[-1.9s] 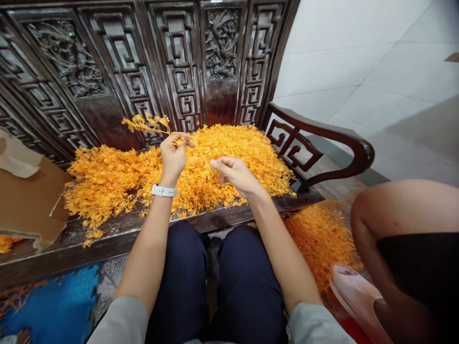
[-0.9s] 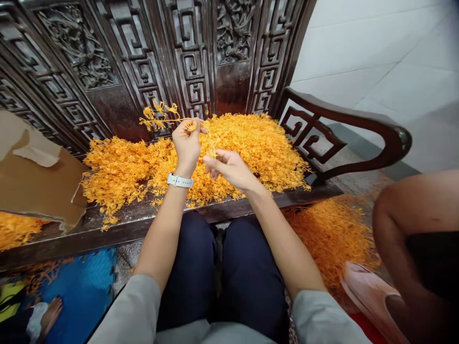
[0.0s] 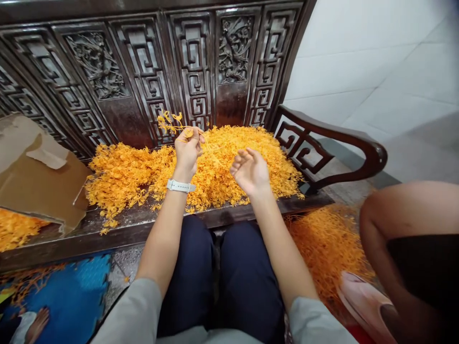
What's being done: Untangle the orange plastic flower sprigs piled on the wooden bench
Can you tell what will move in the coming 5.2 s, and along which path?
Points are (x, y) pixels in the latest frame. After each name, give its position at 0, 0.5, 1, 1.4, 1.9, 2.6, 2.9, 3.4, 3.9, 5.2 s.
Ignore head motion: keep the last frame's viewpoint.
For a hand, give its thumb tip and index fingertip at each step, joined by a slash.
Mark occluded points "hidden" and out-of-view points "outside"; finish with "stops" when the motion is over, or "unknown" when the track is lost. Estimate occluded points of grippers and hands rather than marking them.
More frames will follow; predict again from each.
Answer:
orange plastic flower sprig: (178, 126) (190, 134) (194, 136) (205, 129) (183, 132) (204, 148) (195, 136) (225, 165) (230, 162) (217, 173)
left hand: (200, 123)/(201, 134) (203, 128)/(206, 133) (201, 128)/(201, 140) (222, 138)/(215, 148) (203, 137)/(204, 143) (206, 147)/(205, 153) (211, 148)/(207, 156) (236, 180)/(232, 178) (239, 145)/(228, 171) (224, 139)/(212, 160)
right hand: (252, 140)/(242, 153) (216, 173)/(225, 181) (258, 143)/(245, 145) (223, 152)/(224, 162) unknown

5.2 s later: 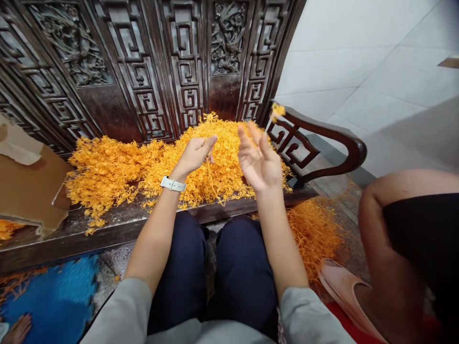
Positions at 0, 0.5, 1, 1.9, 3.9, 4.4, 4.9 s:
orange plastic flower sprig: (210, 170) (220, 165) (208, 180) (215, 205) hidden hidden hidden
left hand: (218, 135)/(205, 157) (217, 130)/(211, 154) (223, 144)/(212, 166) (227, 152)/(214, 180) (224, 192)/(225, 183) (160, 190)/(158, 179) (138, 184)/(136, 182)
right hand: (262, 150)/(248, 152) (227, 159)/(230, 165) (254, 137)/(245, 129) (313, 123)/(296, 145) (270, 255)/(268, 252) unknown

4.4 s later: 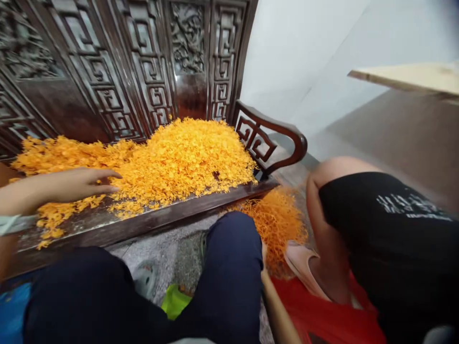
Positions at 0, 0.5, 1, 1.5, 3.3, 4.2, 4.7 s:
orange plastic flower sprig: hidden hidden (112, 152) (96, 126) (229, 108) (140, 209) (155, 202)
left hand: (121, 187)/(123, 178) (106, 185)/(104, 183) (100, 179)/(98, 174) (106, 180)/(97, 172) (107, 141)/(89, 131) (166, 187)/(157, 196) (175, 198)/(165, 208)

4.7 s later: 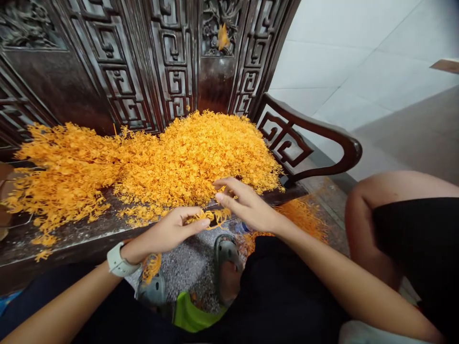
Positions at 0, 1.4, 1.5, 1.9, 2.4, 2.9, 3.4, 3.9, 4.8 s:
orange plastic flower sprig: (183, 226) (168, 226) (173, 224) (157, 229) (158, 236) (184, 247) (155, 230) (182, 231) (168, 223)
left hand: (211, 223)/(195, 233) (195, 208)/(188, 222) (196, 213)/(190, 225) (189, 208)/(181, 221) (190, 213)/(183, 226) (200, 239)/(196, 250) (183, 207)/(180, 217) (179, 226)/(194, 228) (184, 214)/(188, 217)
right hand: (215, 196)/(211, 191) (222, 174)/(219, 183) (209, 193)/(215, 203) (331, 145)/(326, 168) (237, 171)/(220, 173) (204, 227)/(212, 230) (258, 255)/(248, 260) (200, 223)/(201, 222) (250, 166)/(233, 172)

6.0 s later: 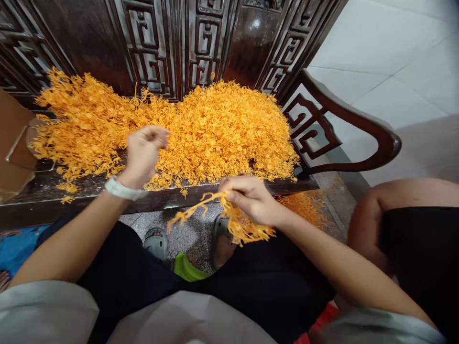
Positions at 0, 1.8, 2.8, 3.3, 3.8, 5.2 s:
orange plastic flower sprig: (226, 210) (334, 195) (233, 162) (216, 157) (199, 152) (192, 150)
left hand: (171, 133)/(167, 141) (271, 108)/(263, 87) (237, 137)/(229, 150) unknown
right hand: (223, 193)/(226, 205) (360, 151)/(347, 164) (245, 149)/(245, 163) (201, 255)/(225, 249) (243, 126)/(231, 140) (294, 112)/(255, 118)

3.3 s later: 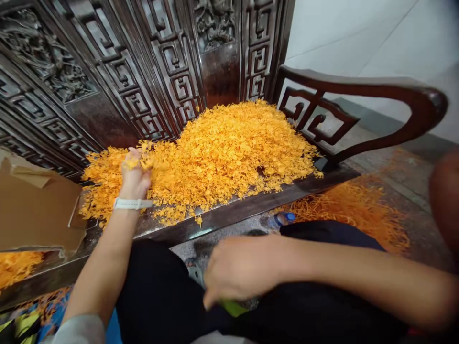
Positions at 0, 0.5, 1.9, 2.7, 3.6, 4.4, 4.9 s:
orange plastic flower sprig: (204, 189) (188, 189) (183, 189) (200, 196) (174, 205) (192, 198) (172, 190)
right hand: (207, 297)/(234, 285) (221, 152)/(217, 167) (238, 143)/(218, 151) (220, 174)/(224, 175) (260, 133)/(266, 141) (206, 195)/(213, 191) (240, 174)/(238, 160)

